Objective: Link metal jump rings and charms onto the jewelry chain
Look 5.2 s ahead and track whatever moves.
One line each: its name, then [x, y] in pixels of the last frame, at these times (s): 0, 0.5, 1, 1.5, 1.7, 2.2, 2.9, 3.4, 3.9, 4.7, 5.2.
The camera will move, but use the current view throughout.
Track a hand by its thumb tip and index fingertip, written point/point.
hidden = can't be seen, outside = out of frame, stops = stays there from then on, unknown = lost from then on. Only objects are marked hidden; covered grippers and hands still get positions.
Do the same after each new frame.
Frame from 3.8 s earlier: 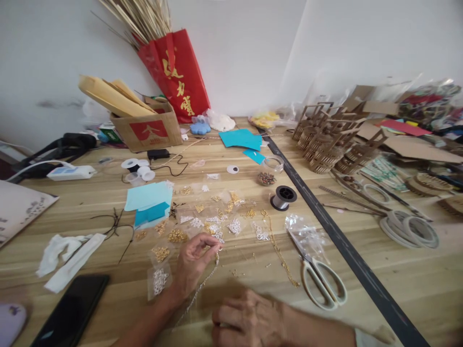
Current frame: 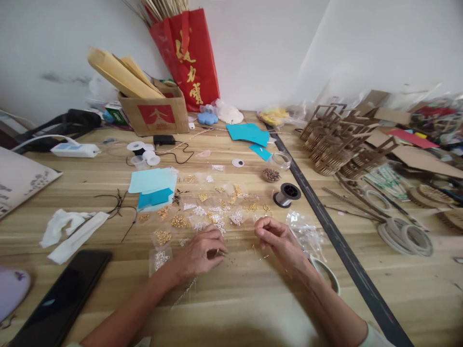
thin white and gold beaded chain: [192, 283] [188, 289] [182, 295] [184, 293] [186, 291] [184, 294] [189, 286] [193, 280] [194, 279] [194, 279] [185, 293]
left hand: [225, 255]/[226, 259] [229, 259]/[230, 263] [231, 259]/[229, 265] [230, 257]/[229, 264] [229, 255]/[229, 262] [231, 258]/[228, 263] [229, 250]/[228, 253] [229, 249]/[228, 249] [231, 252]/[230, 250] [232, 252]/[230, 251] [230, 250]/[234, 253]
right hand: [257, 231]/[258, 234] [256, 229]/[257, 233] [254, 230]/[256, 235] [253, 231]/[255, 235] [252, 232]/[255, 236] [250, 234]/[252, 237] [245, 239]/[248, 244] [239, 247]/[239, 252] [239, 251]/[239, 258] [240, 253]/[237, 257] [251, 234]/[252, 241]

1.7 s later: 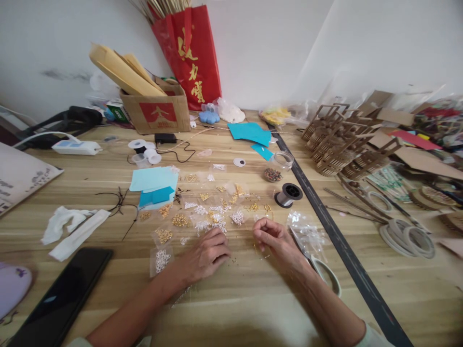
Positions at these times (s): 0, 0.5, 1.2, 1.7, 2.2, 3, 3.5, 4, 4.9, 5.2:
thin white and gold beaded chain: [187, 290] [185, 293] [190, 285] [194, 279] [195, 278] [195, 278] [186, 292] [183, 295] [181, 301] [181, 301]
left hand: [230, 255]/[230, 261] [232, 257]/[229, 262] [230, 249]/[229, 252] [230, 249]/[229, 248] [232, 252]/[231, 250] [233, 252]/[231, 250] [231, 249]/[235, 252] [234, 252]/[237, 258] [234, 256]/[233, 261] [234, 256]/[232, 261]
right hand: [254, 231]/[256, 236] [252, 233]/[254, 237] [247, 239]/[249, 244] [241, 246]/[241, 251] [240, 250]/[240, 257] [241, 252]/[238, 257] [253, 234]/[254, 241] [260, 227]/[260, 234] stops

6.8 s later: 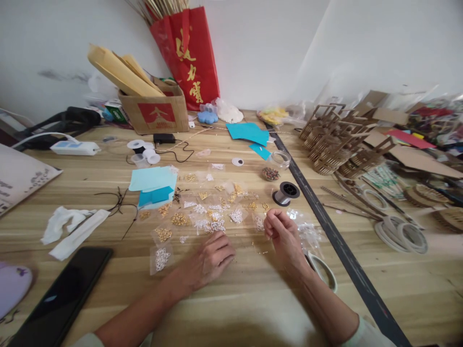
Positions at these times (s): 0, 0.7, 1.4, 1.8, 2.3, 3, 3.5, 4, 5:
thin white and gold beaded chain: hidden hidden [186, 290] [185, 292] [185, 292] hidden hidden [207, 262] [178, 291]
left hand: [235, 255]/[234, 260] [231, 250]/[233, 256] [229, 244]/[231, 248] [232, 249]/[233, 252] [232, 248]/[234, 251] [237, 261]/[234, 268] [237, 264]/[242, 262] [242, 324]/[257, 280] [225, 252]/[237, 231]

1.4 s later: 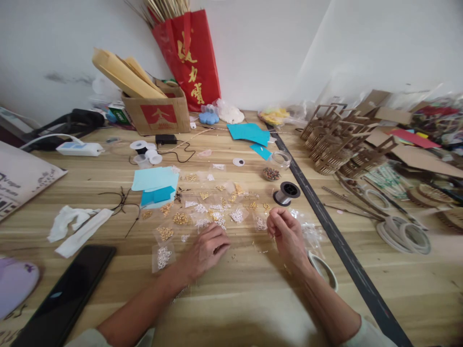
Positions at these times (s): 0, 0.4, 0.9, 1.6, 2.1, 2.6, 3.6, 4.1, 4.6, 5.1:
thin white and gold beaded chain: [187, 287] [186, 289] [186, 289] hidden hidden [207, 260] [180, 288] [181, 287] [181, 284] [183, 271]
left hand: [230, 243]/[232, 247] [232, 248]/[233, 251] [232, 247]/[234, 250] [237, 259]/[235, 267] [238, 262]/[242, 261] [242, 322]/[257, 278] [226, 250]/[237, 230] [212, 244]/[212, 247] [215, 239]/[213, 247] [206, 234]/[206, 239]

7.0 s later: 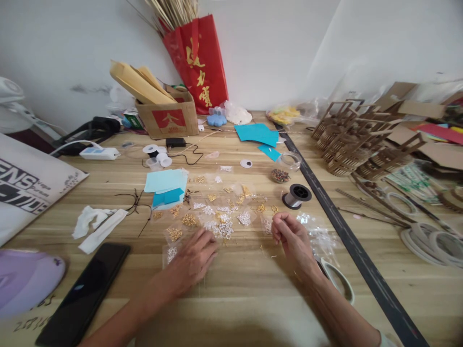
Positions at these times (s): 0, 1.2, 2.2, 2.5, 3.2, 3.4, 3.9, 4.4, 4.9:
left hand: [215, 252]/[219, 252] [230, 280]/[237, 248] [239, 292]/[250, 262] [233, 281]/[248, 259] [238, 286]/[251, 261] [233, 280]/[247, 258] [229, 271]/[238, 251] [228, 252]/[233, 257] [230, 241]/[235, 245]

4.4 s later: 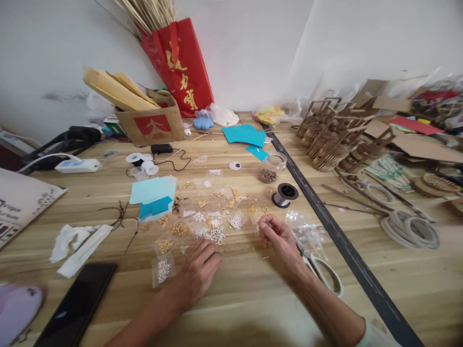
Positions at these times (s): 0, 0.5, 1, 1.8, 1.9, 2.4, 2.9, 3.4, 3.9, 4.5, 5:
left hand: [219, 259]/[225, 264] [221, 248]/[226, 251] [220, 248]/[227, 247] [226, 249]/[228, 251] [229, 253]/[231, 252] [231, 253]/[231, 260] [227, 250]/[229, 255] [230, 253]/[230, 258] [230, 251]/[230, 258] [228, 250]/[229, 257] [229, 249]/[228, 252]
right hand: [260, 222]/[261, 229] [262, 220]/[263, 228] [259, 222]/[260, 229] [243, 248]/[242, 254] [241, 252]/[240, 258] [237, 257]/[236, 263] [240, 251]/[239, 256] [238, 252]/[240, 261] stops

